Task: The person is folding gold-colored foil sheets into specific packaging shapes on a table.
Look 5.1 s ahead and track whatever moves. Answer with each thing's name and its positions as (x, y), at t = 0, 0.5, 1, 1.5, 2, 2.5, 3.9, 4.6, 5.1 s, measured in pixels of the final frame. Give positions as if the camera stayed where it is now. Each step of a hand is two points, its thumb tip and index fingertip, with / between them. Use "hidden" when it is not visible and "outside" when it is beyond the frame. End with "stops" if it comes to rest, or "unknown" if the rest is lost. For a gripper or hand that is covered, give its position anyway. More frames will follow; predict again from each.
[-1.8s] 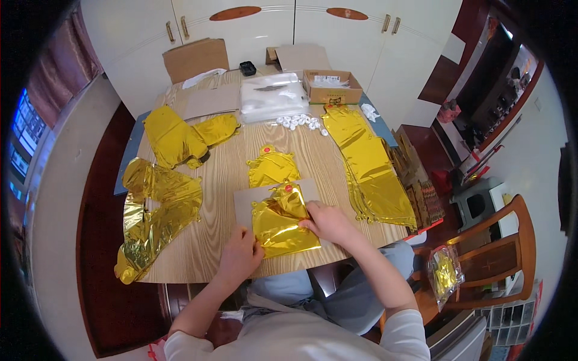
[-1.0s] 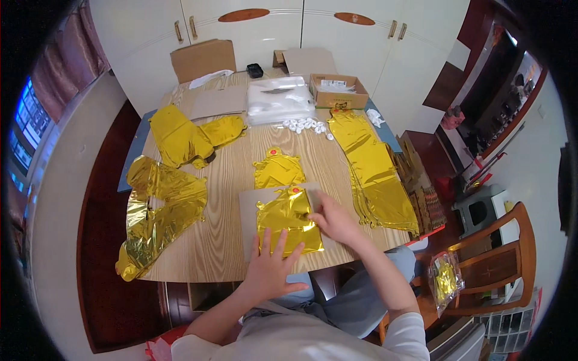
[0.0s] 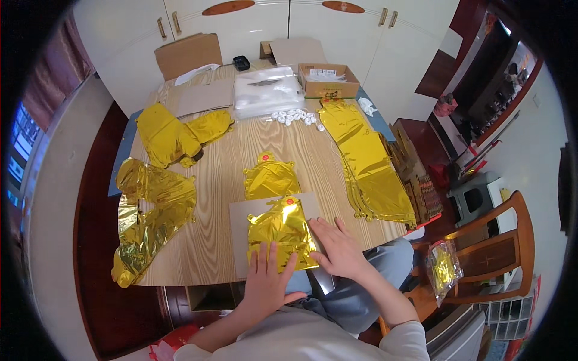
folded gold foil balloon: (276, 221) (277, 219) (277, 218) (275, 219) (275, 218) (276, 218) (275, 220) (275, 218) (271, 210)
left hand: (305, 296)/(295, 257) (307, 296)/(298, 254) (307, 295)/(299, 254) (306, 295)/(294, 253) (306, 296)/(294, 253) (307, 295)/(294, 253) (295, 295)/(289, 255) (292, 291)/(287, 254) (296, 289)/(283, 249)
right hand: (313, 254)/(314, 222) (305, 224)/(310, 198) (297, 208)/(291, 188) (300, 252)/(294, 226) (293, 213)/(297, 187) (297, 215)/(294, 192) (292, 226)/(294, 197) (309, 273)/(304, 255) (301, 259)/(300, 247)

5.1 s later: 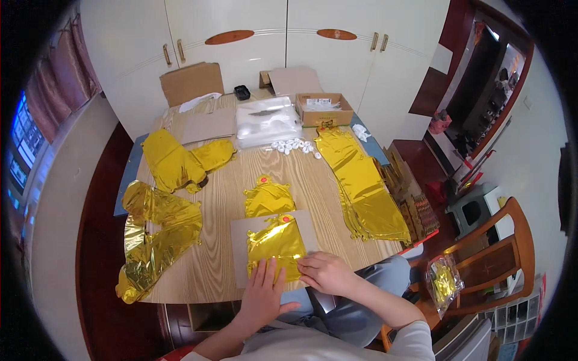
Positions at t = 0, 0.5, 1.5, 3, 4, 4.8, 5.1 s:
gray cardboard card with hang hole: (274, 247) (275, 247) (339, 195) stops
left hand: (298, 306)/(285, 270) (301, 310)/(294, 275) (299, 309)/(294, 276) (246, 252)/(251, 228) (254, 262)/(256, 227) (262, 278)/(256, 236) (257, 279)/(252, 236)
right hand: (303, 278)/(301, 267) (290, 218)/(301, 209) (366, 180)/(369, 174) unknown

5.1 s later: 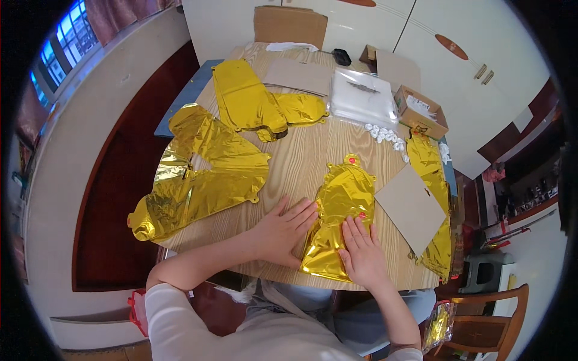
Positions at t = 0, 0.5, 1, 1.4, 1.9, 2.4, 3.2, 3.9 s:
left hand: (299, 261)/(313, 214) (304, 255)/(316, 208) (303, 228)/(315, 181) (320, 257)/(331, 226) (330, 300)/(331, 254) (326, 302)/(337, 258) stops
right hand: (340, 250)/(346, 223) (339, 251)/(345, 224) (334, 254)/(345, 224) (332, 254)/(341, 222) (342, 246)/(355, 218) (351, 260)/(362, 236) (349, 251)/(351, 229) (370, 254)/(364, 245)

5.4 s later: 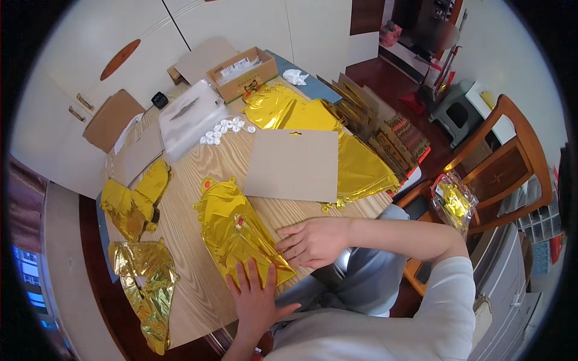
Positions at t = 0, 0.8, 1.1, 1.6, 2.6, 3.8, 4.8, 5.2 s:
folded gold foil balloon: (237, 233) (237, 232) (237, 231) (237, 230) (239, 229) (239, 229) (229, 219) (231, 220)
gray cardboard card with hang hole: (293, 165) (293, 165) (293, 165) (293, 165) (293, 165) (292, 161) (264, 286) (267, 282)
left hand: (299, 304)/(272, 267) (298, 305)/(270, 266) (298, 304)/(270, 266) (299, 304)/(272, 265) (301, 303)/(274, 265) (305, 294)/(279, 258) (285, 303)/(264, 284) (288, 295)/(266, 273)
right hand: (304, 266)/(292, 263) (307, 267)/(291, 266) (305, 265)/(285, 262) (303, 259)/(284, 253) (281, 240)/(265, 231) (289, 159)/(291, 119) (239, 266)/(235, 260) (247, 216)/(239, 203)

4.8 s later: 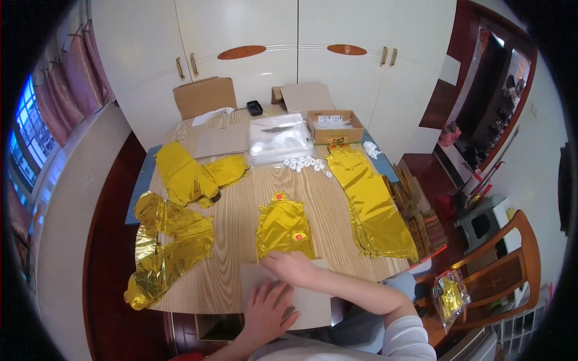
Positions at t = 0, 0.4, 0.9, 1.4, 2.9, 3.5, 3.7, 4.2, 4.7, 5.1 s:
folded gold foil balloon: (284, 231) (283, 233) (282, 227) (282, 227) (286, 270) (289, 270) stops
gray cardboard card with hang hole: (287, 294) (290, 292) (291, 282) stops
left hand: (299, 315)/(290, 292) (301, 310)/(293, 285) (307, 300)/(294, 272) (309, 301)/(295, 272) (308, 300)/(299, 272) (272, 256)/(276, 243) (290, 264)/(297, 244) (292, 271)/(299, 246) (293, 277)/(301, 248) (293, 281)/(299, 251)
right hand: (272, 271)/(270, 265) (298, 236)/(295, 223) (300, 228)/(299, 210) (293, 227)/(295, 213) (315, 271)/(304, 265) (311, 271)/(302, 265) (308, 270)/(301, 265) (304, 292)/(302, 270) (294, 315)/(291, 283) (308, 279)/(308, 262)

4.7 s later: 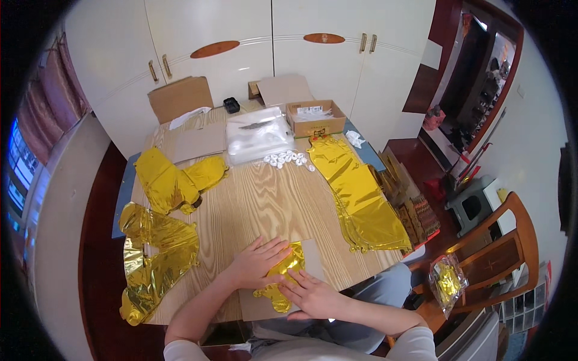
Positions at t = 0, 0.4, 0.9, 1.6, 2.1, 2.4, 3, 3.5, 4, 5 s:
left hand: (284, 278)/(288, 248) (284, 282)/(287, 250) (286, 285)/(287, 250) (259, 288)/(251, 251) (282, 258)/(291, 237) (281, 263)/(291, 241) (283, 262)/(295, 246) stops
right hand: (289, 317)/(282, 285) (299, 279)/(298, 261) (295, 261)/(295, 244) (288, 274)/(296, 245) (287, 278)/(295, 243) (294, 278)/(299, 247) (289, 303)/(290, 278) (285, 300)/(283, 285) (285, 286)/(286, 282) (287, 279)/(287, 276)

